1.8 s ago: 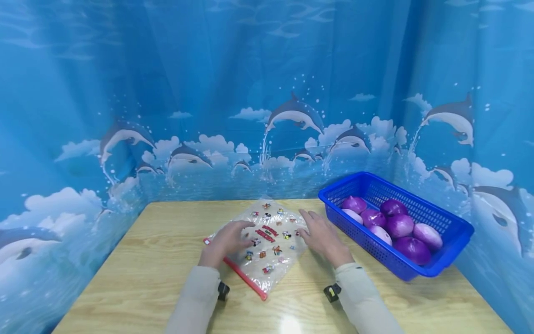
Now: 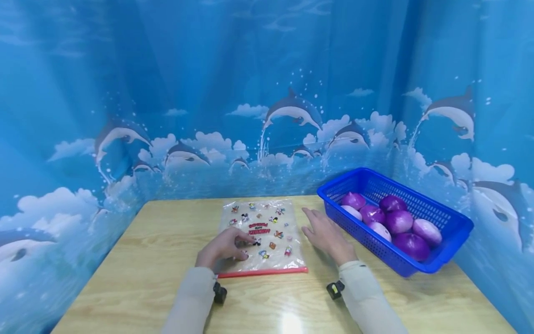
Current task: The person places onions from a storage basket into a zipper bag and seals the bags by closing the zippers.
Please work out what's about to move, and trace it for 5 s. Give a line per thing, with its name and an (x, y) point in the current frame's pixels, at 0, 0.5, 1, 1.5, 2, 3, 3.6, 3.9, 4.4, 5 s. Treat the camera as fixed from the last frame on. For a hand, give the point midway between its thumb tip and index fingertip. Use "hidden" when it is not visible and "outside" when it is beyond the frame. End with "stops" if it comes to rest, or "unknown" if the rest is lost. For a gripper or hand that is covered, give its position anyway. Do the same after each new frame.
clear cartoon-print zipper bag with red zip: (260, 236) (258, 237) (258, 240) (252, 238) (246, 237) (246, 237) (246, 241) (246, 237) (252, 227) (255, 225)
left hand: (251, 252) (255, 253) (238, 243) (241, 254) (252, 245) (251, 242) (249, 247) (246, 240) (245, 230) (248, 228)

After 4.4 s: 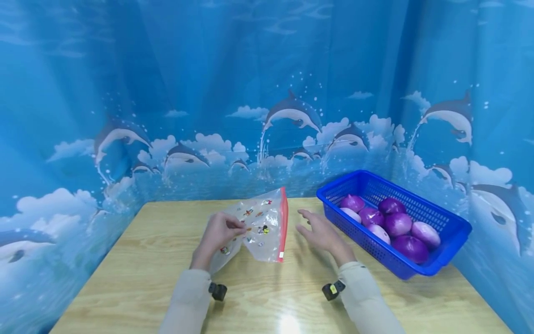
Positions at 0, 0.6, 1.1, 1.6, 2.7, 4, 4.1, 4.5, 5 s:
clear cartoon-print zipper bag with red zip: (251, 228) (254, 227) (255, 228) (254, 228) (256, 224) (251, 242) stops
left hand: (244, 231) (248, 230) (245, 226) (236, 220) (233, 215) (291, 218) (291, 219) (285, 219) (274, 218)
right hand: (297, 218) (289, 215) (292, 224) (295, 227) (295, 227) (293, 225) (292, 226) (288, 223) (287, 224)

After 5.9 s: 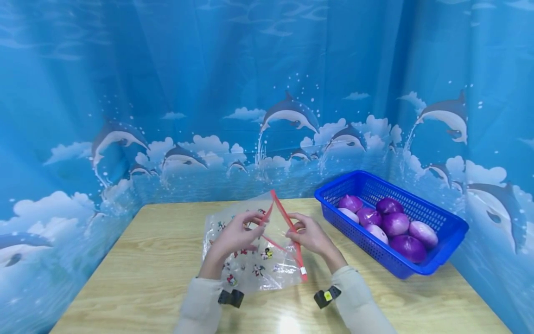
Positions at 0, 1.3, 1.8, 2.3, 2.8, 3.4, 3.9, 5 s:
left hand: (266, 225) (247, 217) (258, 224) (247, 220) (244, 217) (252, 218) (250, 212) (246, 212)
right hand: (285, 226) (284, 234) (284, 236) (289, 235) (289, 233) (286, 229) (280, 238) (286, 236)

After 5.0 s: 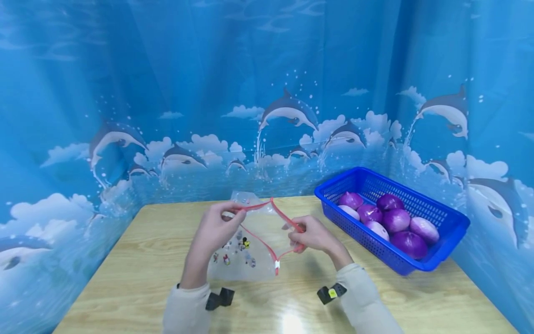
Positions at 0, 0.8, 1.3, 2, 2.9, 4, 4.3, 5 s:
right hand: (286, 234) (290, 221) (296, 214) (294, 211) (295, 217) stops

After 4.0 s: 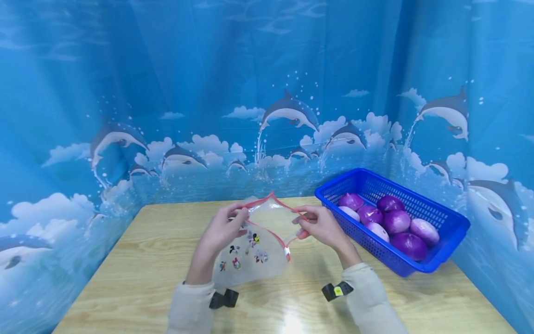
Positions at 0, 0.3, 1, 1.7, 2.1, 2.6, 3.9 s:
right hand: (295, 217) (297, 219) (295, 220) (304, 214) (314, 206) (324, 207) (365, 225)

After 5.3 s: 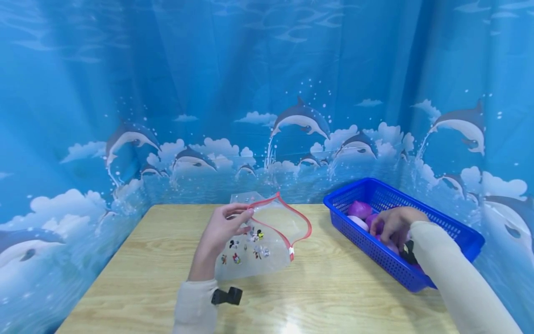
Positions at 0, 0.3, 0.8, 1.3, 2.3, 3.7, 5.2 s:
purple onion: (380, 228) (380, 229) (383, 234) (383, 231) (374, 217) (345, 211) (309, 209)
right hand: (381, 241) (379, 240) (378, 235) (378, 226) (373, 209) (342, 204) (308, 204)

